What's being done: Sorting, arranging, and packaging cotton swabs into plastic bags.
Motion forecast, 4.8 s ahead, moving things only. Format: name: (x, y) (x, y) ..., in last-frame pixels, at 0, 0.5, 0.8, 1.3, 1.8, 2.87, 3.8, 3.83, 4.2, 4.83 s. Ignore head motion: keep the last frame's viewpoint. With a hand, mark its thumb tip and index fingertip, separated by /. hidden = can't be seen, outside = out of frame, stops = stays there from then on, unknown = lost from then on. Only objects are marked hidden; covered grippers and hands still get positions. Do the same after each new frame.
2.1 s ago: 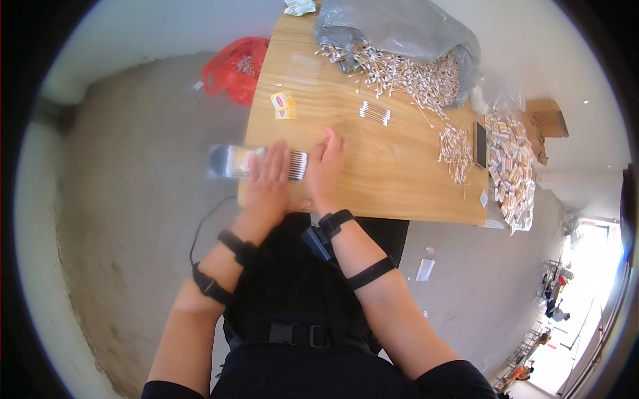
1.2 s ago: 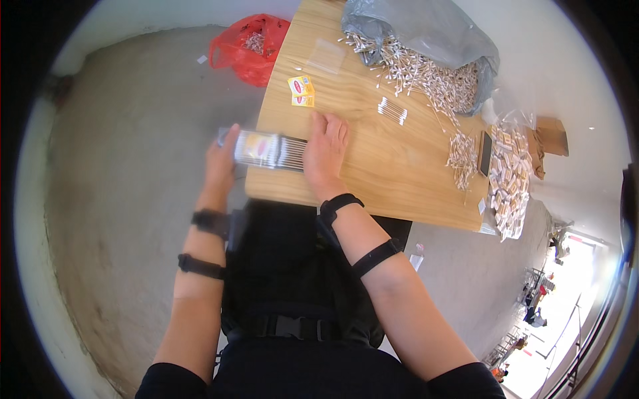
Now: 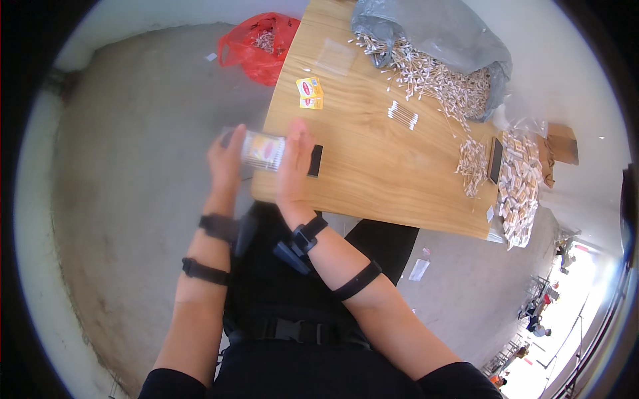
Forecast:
row of cotton swabs: (402, 115) (402, 115) (402, 115) (397, 130) (382, 165) (387, 162) (388, 163) (388, 163) (384, 161) (375, 170)
left hand: (239, 130)/(240, 130) (220, 129)/(216, 134) (345, 150)/(339, 109) (396, 154)/(400, 116) (381, 190)/(384, 152) (386, 192)/(388, 152) (385, 193)/(389, 154) (385, 193)/(390, 154) (377, 197)/(385, 141) (370, 205)/(374, 155)
right hand: (295, 135)/(293, 122) (356, 134)/(345, 127) (410, 170)/(402, 163) (423, 158)/(421, 151) (402, 90)/(412, 90) (395, 134)/(392, 133) (400, 143)/(400, 137) (397, 144)/(397, 138) (424, 155)/(412, 150) (405, 158)/(393, 141)

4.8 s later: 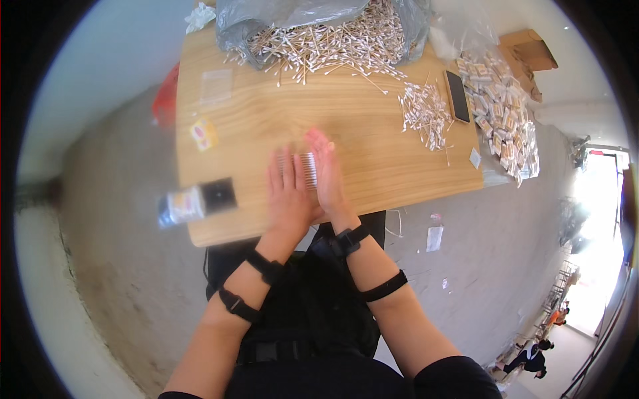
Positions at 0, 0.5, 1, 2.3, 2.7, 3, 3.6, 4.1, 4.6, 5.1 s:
clear swab bag with yellow label: (182, 206) (182, 206) (182, 206) (182, 206) (182, 206) (182, 206) (198, 196) (198, 197) (201, 196) (196, 199)
row of cotton swabs: (302, 171) (299, 181) (300, 183) (236, 188) (237, 187) (231, 188) (221, 192) (201, 199) hidden hidden
few loose cotton swabs: hidden (299, 161) (298, 147) stops
left hand: (320, 205)/(296, 155) (320, 211)/(297, 161) (317, 218)/(294, 164) (266, 219)/(223, 175) (267, 218)/(223, 175) (255, 215)/(220, 175) (177, 184)/(186, 183) (172, 186)/(181, 186) stops
right hand: (325, 145)/(312, 131) (305, 163)/(305, 157) (327, 147)/(325, 141) (245, 164)/(247, 140) (266, 155)/(265, 130) (234, 160)/(227, 140) (232, 162)/(226, 144) (211, 168)/(207, 150) (205, 177)/(206, 163) (212, 172)/(208, 159)

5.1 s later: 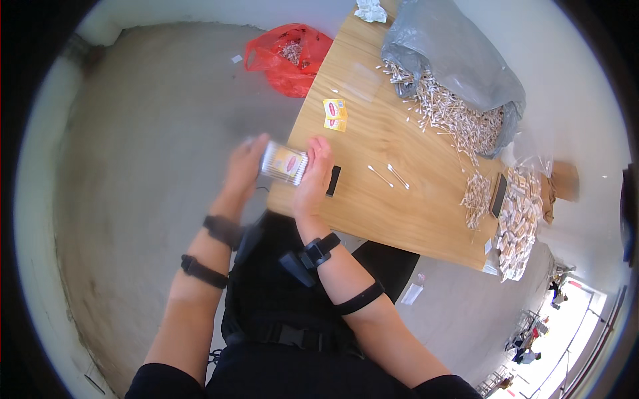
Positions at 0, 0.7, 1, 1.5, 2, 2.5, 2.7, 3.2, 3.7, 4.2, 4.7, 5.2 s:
clear swab bag with yellow label: (282, 163) (284, 162) (284, 163) (245, 144) (271, 166) (330, 195) (342, 195) (352, 201) (337, 186) (359, 189) (356, 200) (356, 204)
left hand: (263, 137)/(267, 145) (265, 151)/(266, 147) (276, 153)/(273, 147) (263, 145)/(258, 136) (290, 164)/(290, 147) (345, 193)/(343, 177) (358, 194)/(357, 180) (368, 199)/(368, 188) (357, 185)/(357, 172) (349, 192)/(350, 177) (361, 206)/(361, 196) (348, 200)/(350, 193)
right hand: (327, 152)/(318, 136) (319, 149)/(314, 133) (324, 151)/(322, 136) (284, 128)/(282, 111) (333, 167)/(321, 148) (376, 208)/(382, 201) (384, 210)/(389, 199) (386, 213)/(389, 200) (375, 220)/(381, 209) (388, 208)/(389, 205) (380, 213)/(383, 206) (380, 213)/(382, 208)

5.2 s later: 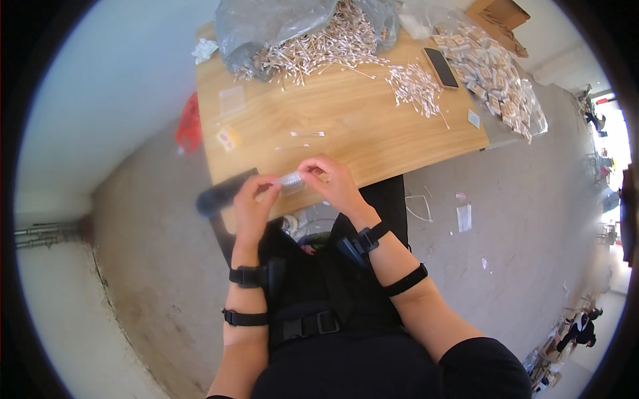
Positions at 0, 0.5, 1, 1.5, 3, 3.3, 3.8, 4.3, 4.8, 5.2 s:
right hand: (302, 175)/(302, 170) (300, 177)/(299, 173) (301, 178)/(302, 173) (292, 183)/(291, 179) (290, 177)/(291, 172) (287, 175)/(288, 176) (295, 164)/(289, 175) (298, 158)/(287, 172) (290, 176)/(289, 174) (294, 167)/(291, 175)

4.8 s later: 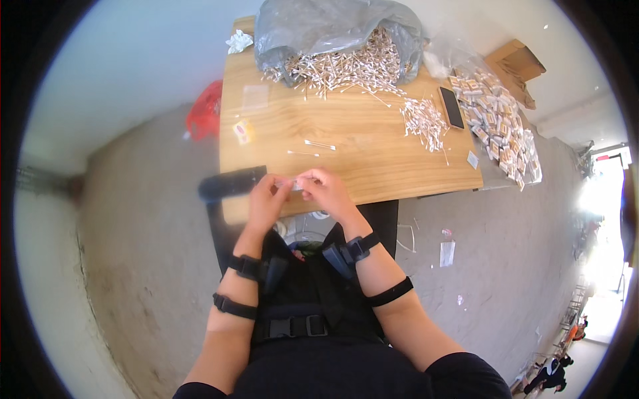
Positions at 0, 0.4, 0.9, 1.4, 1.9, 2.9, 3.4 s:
clear swab bag with yellow label: (295, 187) (294, 185) (294, 186) (292, 185) (298, 205) hidden hidden
left hand: (286, 183)/(285, 183) (292, 188)/(288, 180) (293, 193)/(289, 179) (299, 184)/(286, 181) (291, 190)/(285, 196) (287, 188)/(288, 189) (297, 201)/(298, 199)
right hand: (297, 180)/(296, 178) (301, 172)/(297, 180) (302, 185)/(294, 175) (296, 194)/(290, 183) (300, 215)/(301, 216) (350, 181)/(346, 178) (266, 136)/(267, 119)

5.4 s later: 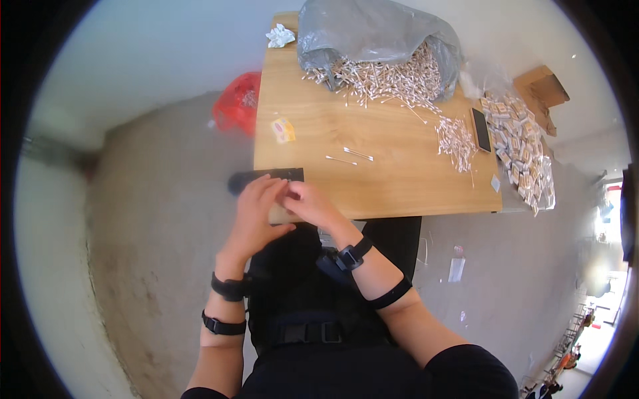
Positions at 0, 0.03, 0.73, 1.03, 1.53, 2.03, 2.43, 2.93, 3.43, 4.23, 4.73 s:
empty clear plastic bag: (281, 198) (280, 197) (266, 191) (247, 188) (254, 185) stops
few loose cotton swabs: (358, 154) (358, 154) (358, 154) (358, 154) (358, 154) (361, 153) (353, 169) hidden hidden hidden hidden
handful of cotton swabs: hidden hidden hidden hidden hidden hidden (383, 89) (379, 89) (370, 122) (367, 126) (360, 132)
left hand: (286, 225)/(284, 182) (287, 225)/(285, 182) (249, 212)/(233, 187) (232, 210)/(219, 187) (244, 201)/(246, 167) (319, 196)/(314, 153) (358, 185)/(349, 152) stops
right hand: (280, 198)/(280, 200) (280, 198)/(280, 200) (295, 189)/(294, 187) (319, 187)/(316, 186) (331, 191)/(329, 191) (370, 162)/(371, 155) (354, 142)/(358, 134) (366, 101)/(375, 88) (374, 147)/(373, 137) (375, 104)/(383, 93) (384, 119)/(394, 104)

